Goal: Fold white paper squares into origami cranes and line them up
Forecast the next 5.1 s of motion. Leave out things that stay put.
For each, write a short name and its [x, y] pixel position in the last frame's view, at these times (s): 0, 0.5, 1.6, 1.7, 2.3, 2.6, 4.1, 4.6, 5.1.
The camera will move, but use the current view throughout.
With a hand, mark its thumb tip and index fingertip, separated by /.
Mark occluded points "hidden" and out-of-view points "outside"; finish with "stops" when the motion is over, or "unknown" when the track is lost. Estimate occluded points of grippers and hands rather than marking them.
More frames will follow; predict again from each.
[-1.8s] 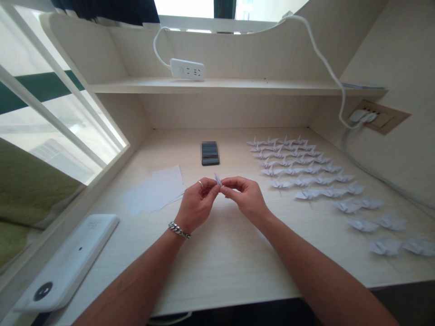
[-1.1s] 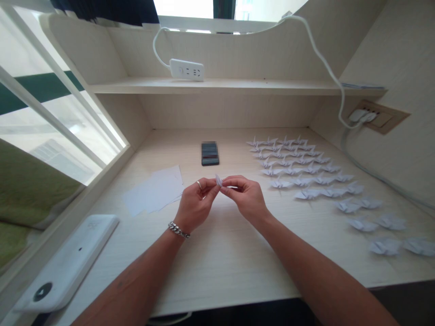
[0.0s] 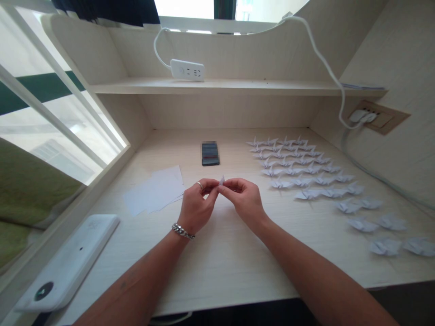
white origami crane: [222, 183] [223, 185] [219, 185] [219, 185] [218, 186] [217, 188] [218, 198] stops
left hand: [222, 187]/[219, 185] [223, 188]/[222, 185] [222, 189]/[215, 180] [220, 187]/[216, 181] [219, 184]/[218, 189] [217, 181]/[217, 187] [223, 197]/[218, 193] [223, 195]/[218, 190] [222, 192]/[218, 188]
right hand: [218, 189]/[221, 186] [220, 185]/[223, 183] [217, 192]/[222, 182] [217, 192]/[222, 184] [218, 193]/[221, 186] [219, 189]/[221, 188] [222, 199]/[222, 199] [223, 199]/[221, 200] [224, 195]/[221, 198]

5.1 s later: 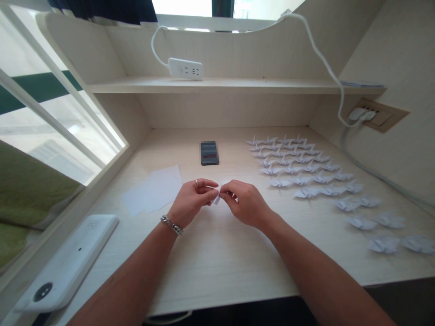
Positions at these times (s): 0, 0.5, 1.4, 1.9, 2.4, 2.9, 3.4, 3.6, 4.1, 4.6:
white origami crane: [217, 196] [218, 195] [218, 194] [217, 192] [216, 189] [215, 187] [216, 187] [217, 187] [217, 186] [222, 184]
left hand: [221, 191]/[217, 187] [221, 192]/[215, 187] [220, 190]/[216, 186] [220, 189]/[215, 185] [219, 187]/[211, 182] [218, 185]/[206, 180] [219, 186]/[207, 182] [220, 185]/[208, 182] [220, 184]/[205, 180] [223, 189]/[215, 181]
right hand: [223, 195]/[220, 197] [222, 195]/[222, 198] [222, 191]/[222, 194] [221, 191]/[219, 195] [224, 189]/[218, 193] [219, 189]/[219, 193] [218, 188]/[221, 192] [220, 189]/[220, 193] [218, 187]/[218, 190] [224, 186]/[224, 191]

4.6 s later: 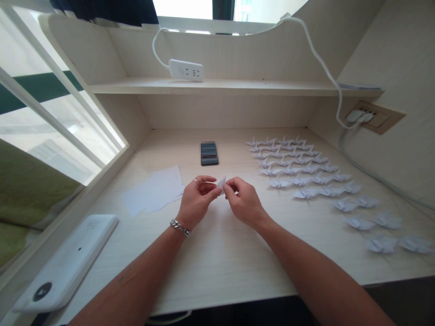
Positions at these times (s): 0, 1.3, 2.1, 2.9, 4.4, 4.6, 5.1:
left hand: [223, 189]/[215, 181] [224, 190]/[219, 190] [219, 187]/[216, 186] [220, 191]/[217, 191] [221, 186]/[216, 199] [220, 183]/[217, 195] [216, 180]/[218, 191]
right hand: [224, 186]/[224, 191] [223, 186]/[223, 188] [221, 188]/[221, 190] [222, 192]/[224, 200] [223, 191]/[227, 200] [225, 186]/[228, 193] [228, 182]/[228, 192]

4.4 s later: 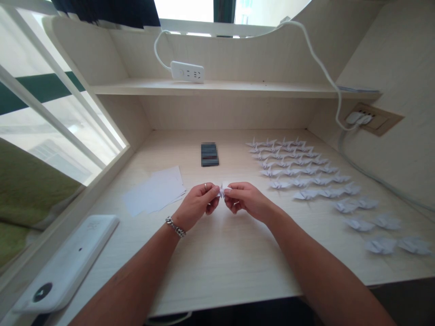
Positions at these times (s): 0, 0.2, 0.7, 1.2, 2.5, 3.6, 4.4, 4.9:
white origami crane: [222, 192] [222, 188] [222, 185] [222, 183] [223, 182] [221, 181] [232, 176] [241, 191]
left hand: [222, 187]/[217, 199] [221, 184]/[218, 195] [217, 180]/[219, 191] [217, 179]/[211, 191] [208, 175]/[204, 188] [217, 181]/[212, 189] [215, 183]/[212, 191] [217, 190]/[216, 194]
right hand: [224, 191]/[227, 200] [226, 186]/[229, 194] [229, 182]/[229, 193] [236, 178]/[238, 189] [231, 177]/[235, 186] [221, 190]/[225, 188] [235, 179]/[234, 181] [246, 193]/[244, 196]

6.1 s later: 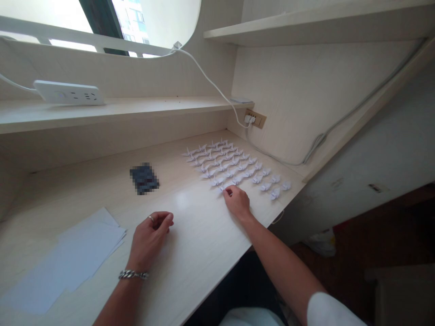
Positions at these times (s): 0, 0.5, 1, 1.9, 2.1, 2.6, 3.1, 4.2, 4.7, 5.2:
white paper square: [92, 239] [92, 239] [92, 239] [92, 239] [92, 239] [92, 239] [92, 239] [87, 255] [88, 249] [92, 245]
left hand: [173, 215]/[171, 218] [174, 215]/[172, 218] [173, 215]/[171, 218] [169, 217]/[169, 220] [165, 223]/[165, 228] [124, 250]/[126, 248] [76, 276]/[47, 269] [52, 260]/[52, 261] [84, 257]/[65, 253] [88, 253]/[65, 248]
right hand: [225, 191]/[224, 192] [225, 192]/[224, 192] [225, 192]/[224, 192] [223, 196]/[228, 197] [210, 211]/[216, 215] [158, 220]/[166, 224] [157, 224]/[166, 230] [158, 226]/[167, 232] [159, 227]/[166, 232] [159, 223]/[164, 228]

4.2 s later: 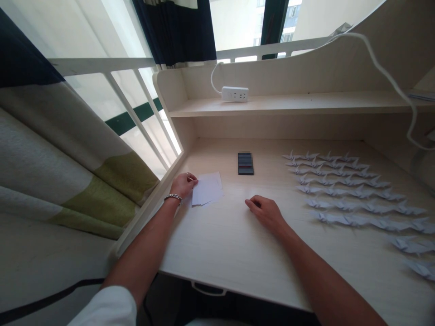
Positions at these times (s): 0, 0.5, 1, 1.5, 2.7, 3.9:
white paper square: [207, 188] [208, 186] [210, 184] [210, 183] [239, 203] [256, 210]
left hand: [197, 181]/[196, 181] [206, 189]/[200, 181] [207, 188]/[201, 178] [207, 185]/[201, 178] [231, 191]/[225, 200] [246, 210]/[242, 214]
right hand: [247, 200]/[250, 209] [247, 201]/[249, 208] [248, 199]/[249, 204] [248, 198]/[249, 204] [257, 194]/[252, 197] [273, 207]/[269, 207]

